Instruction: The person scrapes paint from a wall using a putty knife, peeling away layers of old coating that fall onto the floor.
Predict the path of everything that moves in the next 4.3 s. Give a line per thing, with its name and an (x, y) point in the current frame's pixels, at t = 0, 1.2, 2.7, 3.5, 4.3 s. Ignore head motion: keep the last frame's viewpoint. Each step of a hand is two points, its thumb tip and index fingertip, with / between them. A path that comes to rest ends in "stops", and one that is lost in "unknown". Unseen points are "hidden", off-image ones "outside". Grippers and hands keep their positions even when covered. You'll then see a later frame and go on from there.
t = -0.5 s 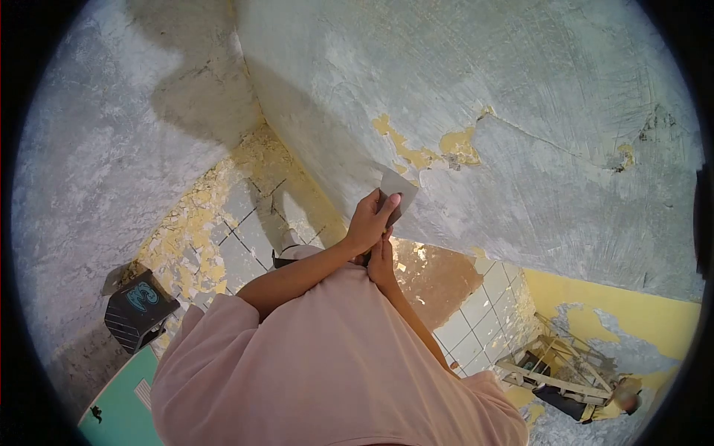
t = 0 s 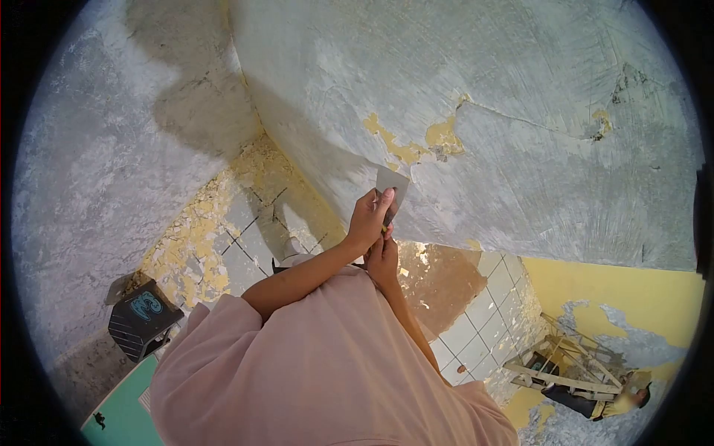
putty knife with black and yellow handle: (388, 214) (400, 230) (413, 229) (396, 204) (391, 216)
left hand: (393, 190)/(390, 207) (391, 195)/(402, 224) (396, 180)/(411, 204) (392, 165)/(399, 197) (388, 175)/(394, 202)
right hand: (376, 234)/(369, 230) (402, 251)/(393, 238) (431, 252)/(410, 265) (404, 237)/(387, 249) (398, 244)/(385, 256)

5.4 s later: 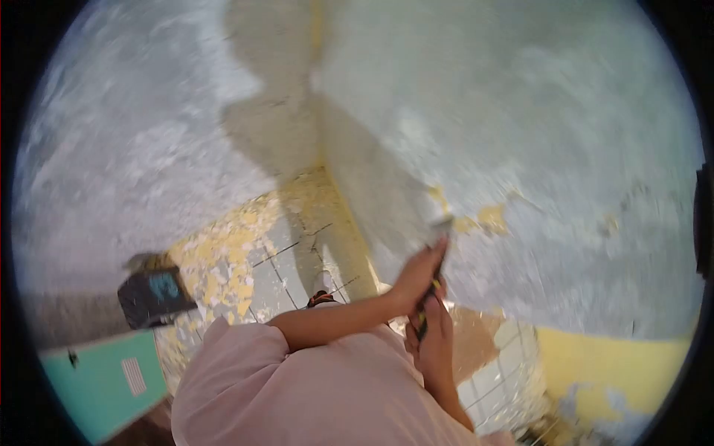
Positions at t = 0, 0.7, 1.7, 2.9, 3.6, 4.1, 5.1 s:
putty knife with black and yellow handle: (434, 278) (438, 285) (435, 292) (433, 268) (430, 272) (427, 249) (420, 229)
left hand: (441, 232)/(443, 263) (440, 245)/(443, 269) (432, 228)/(438, 259) (435, 225)/(442, 257) (435, 228)/(432, 260) (430, 211)/(432, 247) (421, 195)/(422, 225)
right hand: (435, 296)/(421, 301) (439, 301)/(426, 316) (432, 292)/(425, 284) (438, 276)/(424, 288) (430, 286)/(414, 290) (426, 277)/(414, 271) (421, 254)/(409, 256)

